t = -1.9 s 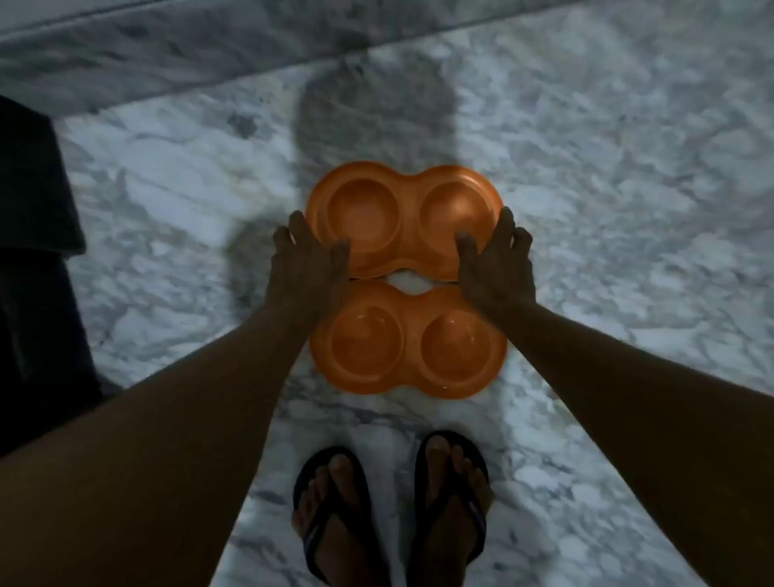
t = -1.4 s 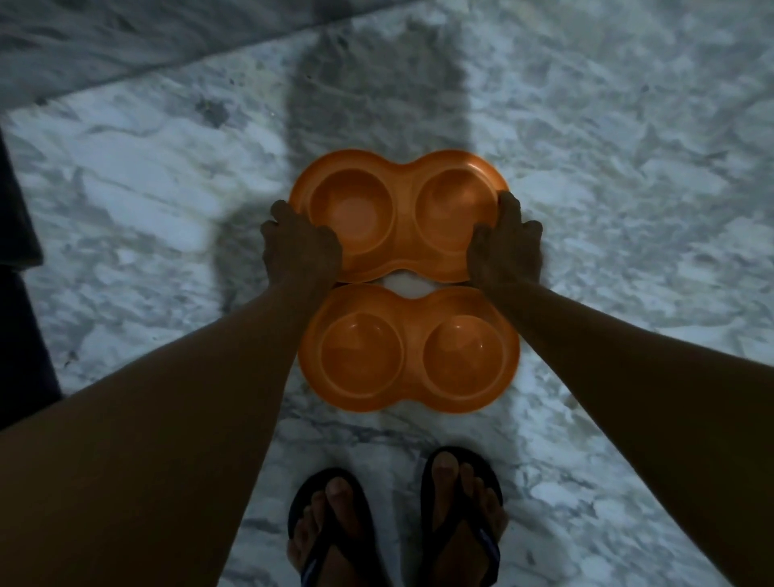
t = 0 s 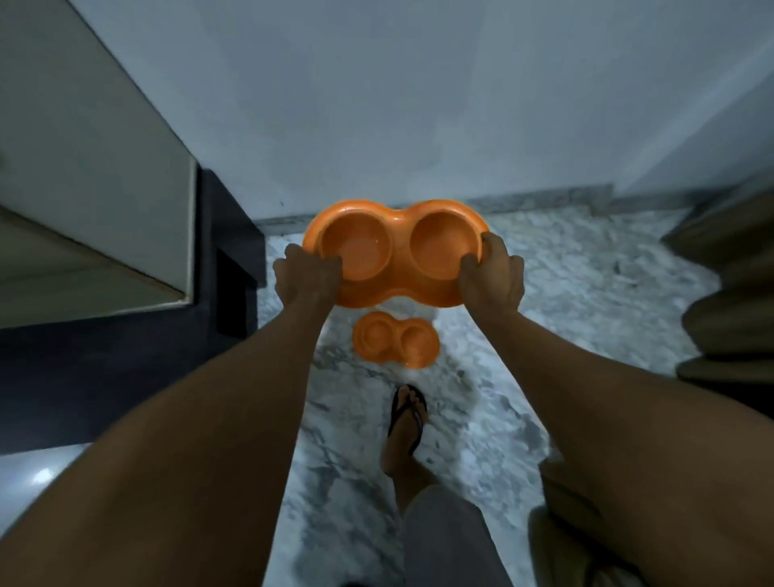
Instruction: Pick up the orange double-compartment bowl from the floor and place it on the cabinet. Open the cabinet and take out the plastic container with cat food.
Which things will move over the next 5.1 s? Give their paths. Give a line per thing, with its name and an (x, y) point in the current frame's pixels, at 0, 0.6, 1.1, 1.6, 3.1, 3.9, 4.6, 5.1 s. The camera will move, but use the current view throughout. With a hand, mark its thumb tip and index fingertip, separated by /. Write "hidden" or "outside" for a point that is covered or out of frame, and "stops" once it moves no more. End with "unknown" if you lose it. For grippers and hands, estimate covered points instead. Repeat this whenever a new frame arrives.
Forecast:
orange double pet bowl: (398, 252) outside hidden hidden outside outside outside outside
right hand: (475, 256)/(485, 233) outside unknown

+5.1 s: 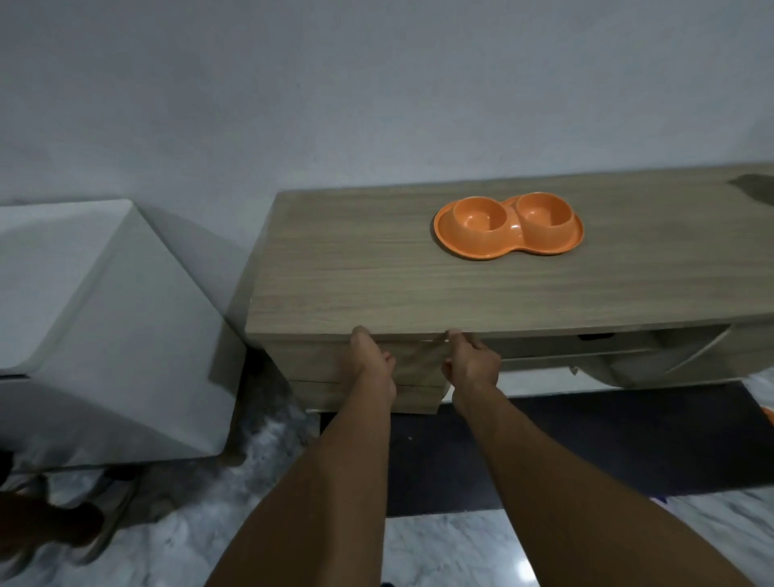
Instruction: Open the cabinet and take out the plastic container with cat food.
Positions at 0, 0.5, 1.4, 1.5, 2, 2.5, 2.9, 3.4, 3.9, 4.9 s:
wooden cabinet door: (353, 375) (346, 372) (352, 373) (354, 378) (359, 401) (355, 424) (351, 471) (300, 504) (257, 499) (280, 449)
left hand: (372, 330)/(377, 340) (365, 317)/(367, 337) (367, 324)/(371, 334) (371, 330)/(374, 340) (392, 369)/(380, 379) (395, 394)/(384, 402) (366, 446)/(339, 447) (298, 490)/(283, 498) (265, 508)/(265, 517) (339, 387)/(344, 381)
right hand: (444, 330)/(442, 344) (447, 319)/(447, 338) (466, 322)/(448, 349) (472, 331)/(454, 357) (451, 379)/(449, 402) (431, 429)/(439, 443) (396, 490)/(404, 502) (337, 554)/(330, 548) (247, 445)/(257, 441) (409, 384)/(399, 385)

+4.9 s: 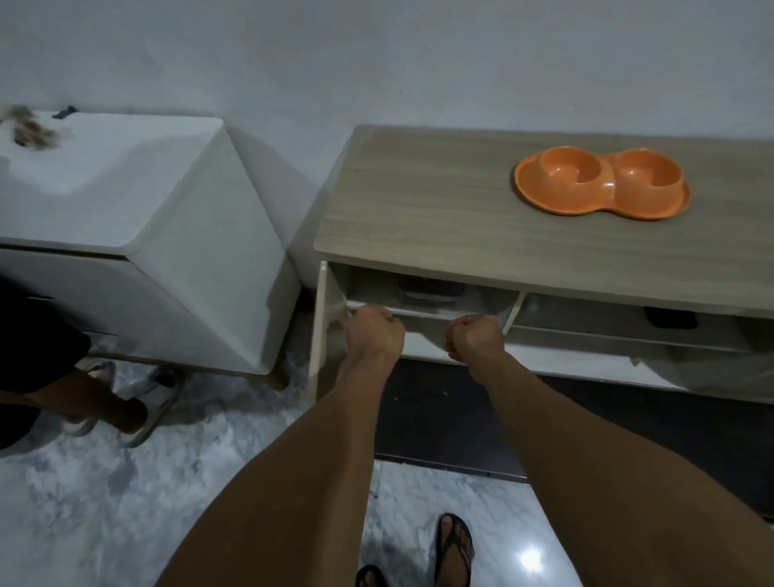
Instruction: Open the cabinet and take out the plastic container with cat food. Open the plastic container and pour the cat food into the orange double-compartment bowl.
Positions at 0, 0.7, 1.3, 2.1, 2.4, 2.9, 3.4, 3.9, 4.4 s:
clear plastic cat food container: (431, 288) (431, 288) (425, 287) (430, 317) (435, 341) (437, 277) (465, 197) (460, 187) (454, 188)
clear lid with blue seal and label: (431, 283) (431, 283) (424, 279) (431, 309) (436, 333) (440, 266) (468, 182) (464, 171) (457, 171)
left hand: (387, 316)/(392, 312) (399, 299)/(391, 296) (397, 295)/(390, 291) (408, 322)/(399, 313) (411, 348)/(400, 322) (399, 284)/(382, 254) (429, 186)/(415, 190) (438, 171)/(423, 192) (438, 181)/(417, 183)
right hand: (455, 330)/(445, 330) (456, 304)/(458, 303) (452, 295)/(458, 297) (453, 324)/(450, 328) (468, 352)/(468, 350) (493, 291)/(486, 288) (513, 185)/(512, 199) (496, 168)/(498, 188) (488, 175)/(494, 186)

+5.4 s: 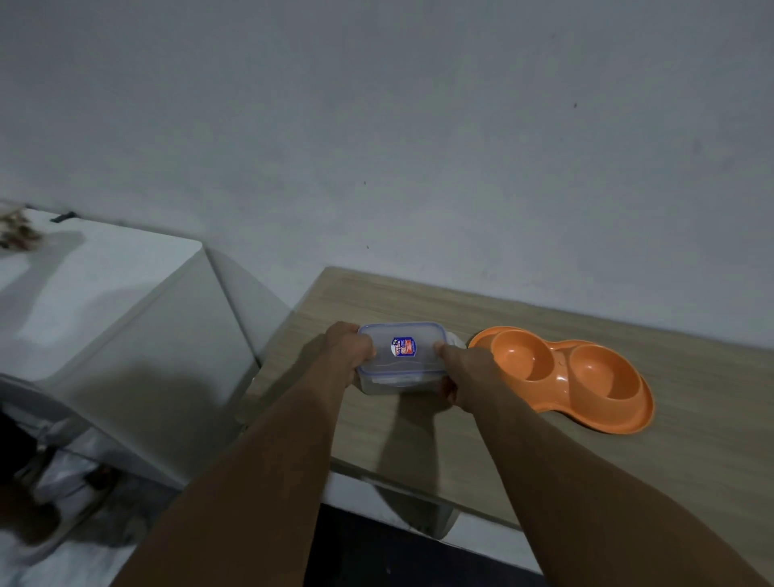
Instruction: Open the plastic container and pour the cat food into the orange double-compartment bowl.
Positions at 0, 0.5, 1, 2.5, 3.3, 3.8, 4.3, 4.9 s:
clear lid with blue seal and label: (403, 347) (405, 348) (407, 348) (410, 346) (402, 343) (404, 347) (424, 415) (417, 417)
left hand: (373, 354)/(371, 339) (402, 327)/(381, 330) (395, 332)/(388, 324) (416, 323)/(389, 310) (385, 349)/(374, 314) (391, 356)/(375, 314) (415, 442)/(390, 371) (414, 428)/(372, 398)
right hand: (433, 341)/(447, 351) (418, 359)/(428, 368) (422, 349)/(446, 369) (423, 346)/(448, 365) (423, 346)/(449, 343) (456, 348)/(464, 349) (479, 418)/(491, 415) (473, 416)/(482, 421)

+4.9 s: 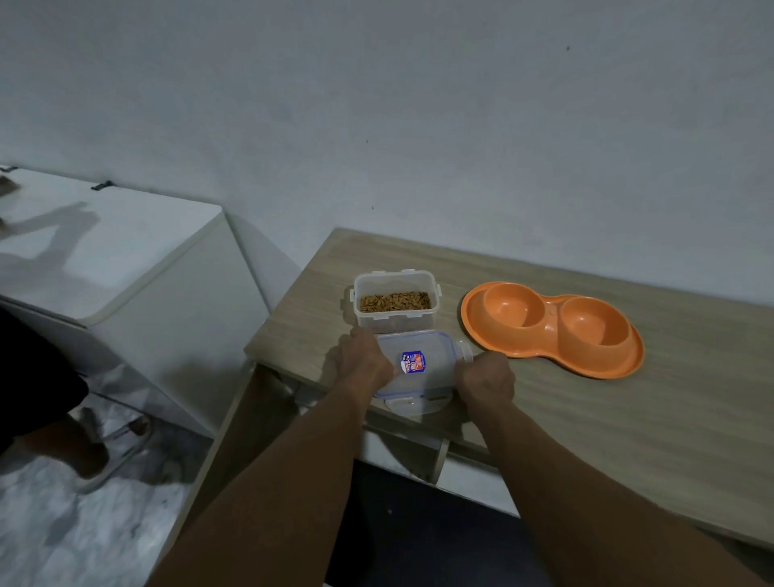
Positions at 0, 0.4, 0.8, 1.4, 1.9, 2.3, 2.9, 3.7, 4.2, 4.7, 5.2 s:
clear plastic cat food container: (395, 301) (395, 301) (395, 285) (403, 252) (505, 228) (584, 252) (583, 254) (580, 266) (572, 259) (578, 262) (579, 262)
clear lid with blue seal and label: (412, 363) (423, 350) (435, 325) stops
left hand: (404, 366)/(368, 340) (401, 360)/(360, 343) (359, 288)/(343, 295) (373, 259)/(359, 260) (455, 237)/(449, 238) (498, 277)/(503, 271) (485, 329)/(478, 318) (489, 339)/(476, 314) stops
right hand: (461, 358)/(471, 365) (455, 346)/(475, 342) (446, 291)/(453, 293) (443, 251)/(442, 260) (522, 220)/(520, 239) (578, 249)/(586, 261) (568, 259)/(590, 270) (568, 275)/(595, 281) (554, 272)/(588, 271) (560, 274)/(594, 278) (562, 275)/(594, 280)

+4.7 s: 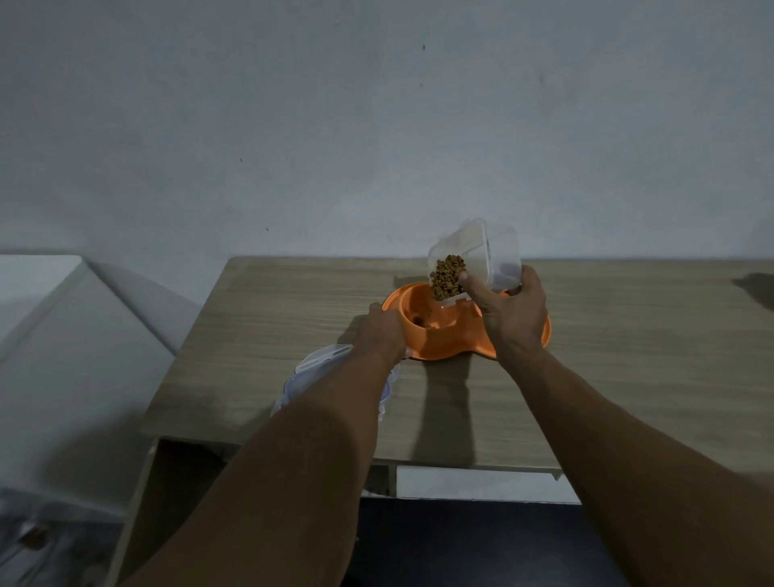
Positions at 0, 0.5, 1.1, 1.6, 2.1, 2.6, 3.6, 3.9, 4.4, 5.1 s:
clear plastic cat food container: (473, 261) (474, 262) (477, 262) (478, 261) (491, 256) (479, 262) (477, 259) (486, 264) (445, 270) (319, 288)
left hand: (412, 349)/(393, 322) (412, 348)/(391, 319) (412, 348)/(392, 320) (412, 349)/(393, 320) (412, 348)/(390, 330) (406, 345)/(391, 331) (404, 350)/(390, 334) (395, 310)/(389, 320) (416, 250)/(410, 257) (275, 293)/(277, 290)
right hand: (463, 272)/(493, 269) (465, 272)/(494, 271) (468, 268)/(499, 268) (470, 267)/(501, 270) (482, 253)/(514, 263) (469, 272)/(498, 269) (470, 269)/(497, 270) (505, 257)/(500, 281) (487, 238)/(466, 277) (356, 272)/(364, 292)

